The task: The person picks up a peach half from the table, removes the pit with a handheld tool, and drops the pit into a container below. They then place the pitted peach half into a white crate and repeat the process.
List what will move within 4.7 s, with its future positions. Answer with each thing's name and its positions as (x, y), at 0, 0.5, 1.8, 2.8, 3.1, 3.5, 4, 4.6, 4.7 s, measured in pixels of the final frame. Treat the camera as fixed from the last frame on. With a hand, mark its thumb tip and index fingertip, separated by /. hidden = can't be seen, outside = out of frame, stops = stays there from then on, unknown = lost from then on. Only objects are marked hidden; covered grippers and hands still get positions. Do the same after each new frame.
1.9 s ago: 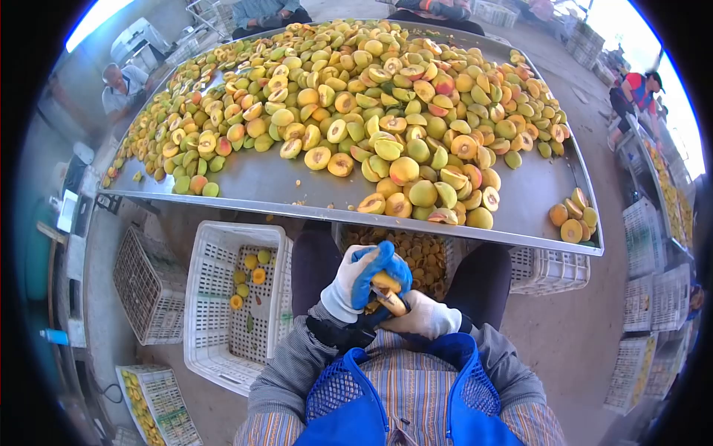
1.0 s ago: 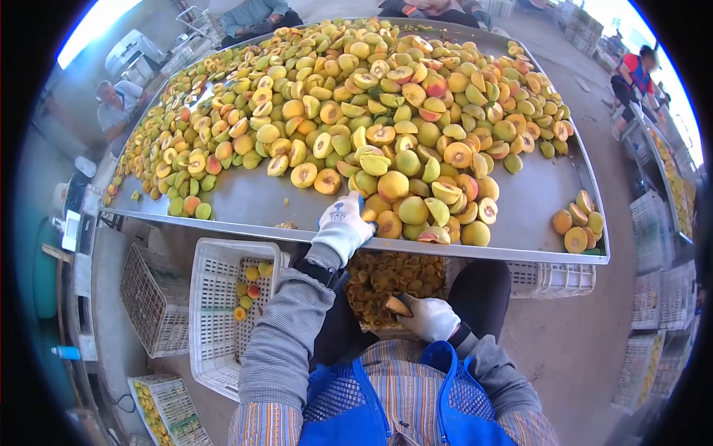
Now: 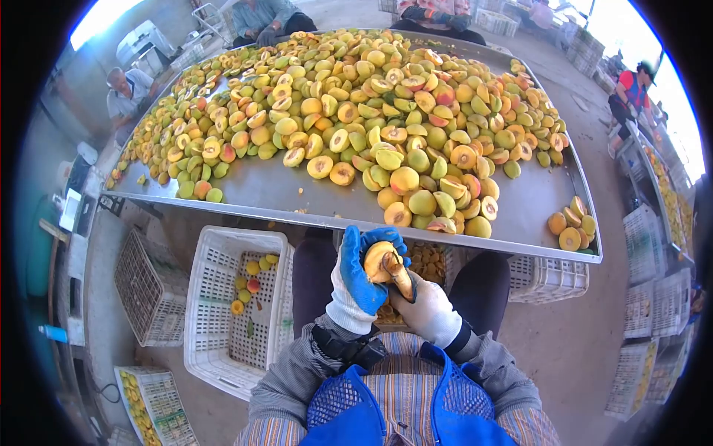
wooden-handled pitting tool: (399, 275) (415, 269) (395, 285) (412, 290) (407, 295) (424, 273) (401, 273) (399, 291) (397, 297)
orange peach half: (380, 262) (375, 255) (380, 268) hidden hidden (244, 323) stops
orange peach half: (398, 215) (398, 215) (398, 215) (398, 215) (404, 209) (390, 202) (380, 258) (388, 270) (389, 274)
left hand: (347, 233)/(389, 237) (351, 230)/(379, 223) (351, 242)/(389, 244) (296, 246)/(283, 245) (412, 220)/(389, 198) (400, 201)/(392, 188) (363, 231)/(391, 235) (378, 227)/(397, 259) (385, 232)/(401, 265)
right hand: (392, 294)/(398, 272) (392, 287)/(392, 275) (390, 300)/(396, 285) (407, 307)/(413, 297) (408, 306)/(414, 291) (415, 286)/(428, 261) (398, 290)/(410, 259) (397, 303)/(399, 290) (385, 322)/(383, 316)

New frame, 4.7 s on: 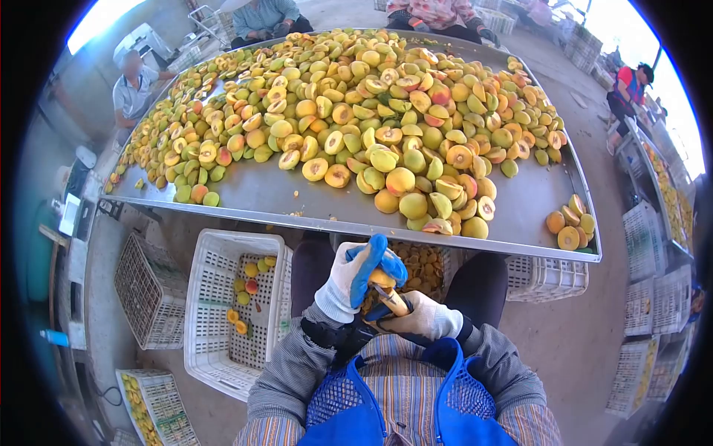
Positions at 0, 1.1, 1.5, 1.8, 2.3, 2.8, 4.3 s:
wooden-handled pitting tool: (392, 300) (404, 302) (417, 290) (405, 273) (400, 276) (397, 280) (406, 294)
orange peach half: (387, 201) (369, 200) (364, 199) (365, 239) (378, 260) (383, 267) hidden
left hand: (377, 236)/(395, 269) (393, 214)/(380, 192) (372, 193)/(367, 180) (343, 219)/(372, 216) (366, 243)/(389, 234) (381, 252)/(392, 249) (367, 193)/(355, 171)
right hand: (380, 325)/(378, 319) (408, 316)/(411, 300) (412, 307)/(418, 291) (393, 291)/(401, 260) (393, 291)/(398, 276) (394, 295)/(395, 281) (411, 306)/(415, 291)

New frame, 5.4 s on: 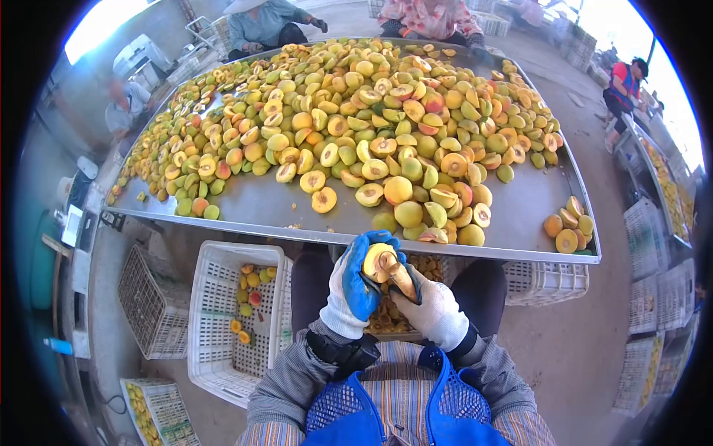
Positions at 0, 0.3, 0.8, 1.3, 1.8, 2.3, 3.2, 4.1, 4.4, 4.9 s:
wooden-handled pitting tool: (401, 278) (395, 287) (401, 285) (397, 290) (393, 304) (396, 303) (410, 276) (394, 292) (395, 302) (384, 303)
yellow peach half: (379, 262) (377, 271) (382, 271) (381, 275) (384, 278) (313, 271) hidden hidden hidden hidden
yellow-green peach half: (409, 214) (409, 214) (409, 214) (409, 214) (409, 214) (409, 214) (358, 226) (378, 279) (381, 283) (373, 284)
left hand: (365, 244)/(385, 238) (351, 241)/(385, 248) (357, 243)/(390, 253) (353, 244)/(387, 254) (367, 239)/(396, 265) (300, 245)/(318, 254) (334, 203)/(368, 204) (363, 259)/(390, 259) (354, 243)/(395, 272) (357, 241)/(389, 272)
right hand: (393, 296)/(405, 267) (390, 307)/(395, 281) (404, 305)/(408, 277) (391, 308)/(394, 288) (381, 324)/(381, 318) (389, 325)/(387, 319) (401, 289)/(407, 266) (391, 305)/(398, 280) (385, 320)/(385, 310) (386, 323)/(393, 311)

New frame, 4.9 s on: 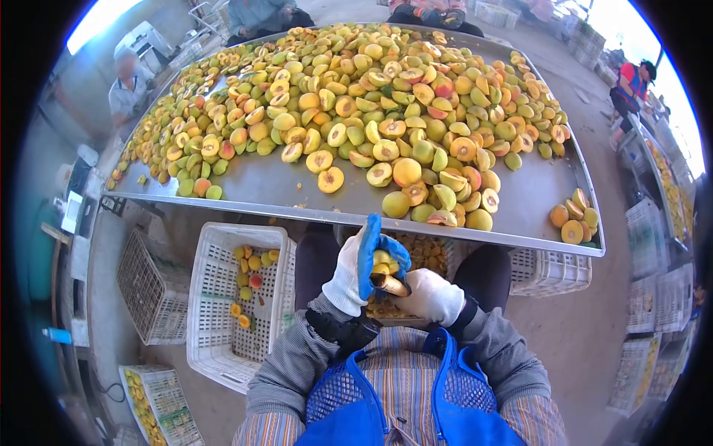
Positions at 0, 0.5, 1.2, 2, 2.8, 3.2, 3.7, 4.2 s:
wooden-handled pitting tool: (391, 285) (414, 285) (418, 257) (405, 276) (400, 294) (410, 282) (410, 272) (400, 254)
green peach half: (396, 204) (396, 204) (381, 220) (397, 261) hidden hidden hidden hidden
orange peach half: (330, 180) (330, 180) (330, 180) (330, 180) (330, 180) (330, 180) (340, 186) (380, 231)
left hand: (368, 219)/(399, 253) (281, 236)/(260, 231) (361, 200)/(389, 199) (390, 242)/(405, 245) (413, 253)/(407, 271) (305, 232)/(301, 251) (335, 194)/(335, 179) (350, 206)/(384, 206)
right hand: (394, 306)/(400, 294) (412, 298)/(419, 285) (408, 270)/(415, 246) (402, 289)/(406, 266) (393, 314)/(389, 305) (410, 297)/(417, 286) (410, 286)/(417, 270) (391, 269)/(399, 244)

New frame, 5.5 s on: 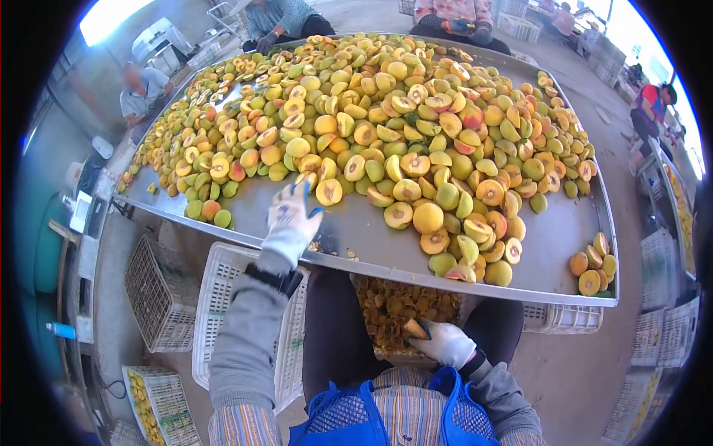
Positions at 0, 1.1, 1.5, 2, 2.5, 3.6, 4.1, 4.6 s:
wooden-handled pitting tool: (416, 328) (404, 335) (402, 331) (403, 337) (400, 349) (421, 340) (391, 327) (392, 330)
yellow peach half: (306, 182) (387, 319) (384, 327) (390, 331) (324, 312) hidden hidden hidden
pale yellow peach half: (399, 215) (399, 215) (399, 215) (399, 215) (399, 215) (372, 239) (355, 301) (367, 328)
left hand: (317, 213)/(301, 183) (370, 293)/(394, 296) (378, 316)/(393, 299) (361, 294)/(402, 305) (304, 285)/(327, 282) (375, 246)/(383, 219) (326, 281)/(355, 269) (347, 309)/(377, 298)
right hand: (412, 342)/(418, 327) (400, 351)/(416, 319) (400, 351)/(415, 320) (407, 350)/(398, 334) (392, 377)/(394, 367) (418, 355)/(426, 329) (385, 343)/(398, 309) (389, 348)/(393, 323)

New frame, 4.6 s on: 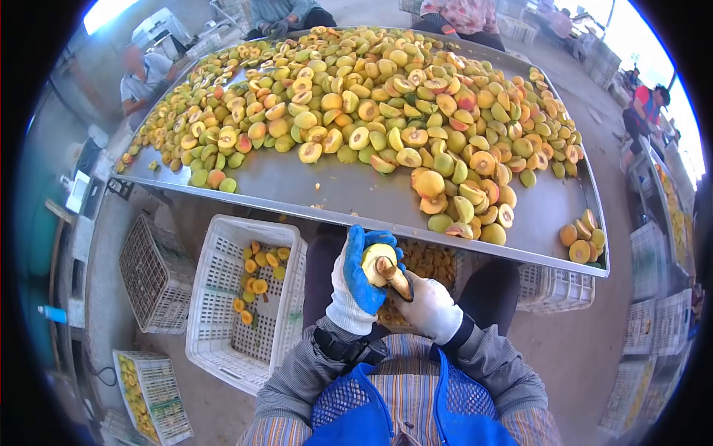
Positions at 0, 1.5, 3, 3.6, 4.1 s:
wooden-handled pitting tool: (397, 279) (424, 296) (420, 281) (412, 308) (397, 321)
yellow-orange peach half: (429, 184) (429, 184) (418, 257) (425, 287) (359, 266)
left hand: (359, 241)/(385, 237) (319, 237)/(299, 226) (390, 224)/(421, 237) (430, 258)/(434, 286) (347, 234)/(367, 247)
right hand: (394, 296)/(397, 273) (424, 310)/(430, 294) (414, 297)/(415, 283) (399, 330)/(391, 317) (405, 339)/(405, 330)

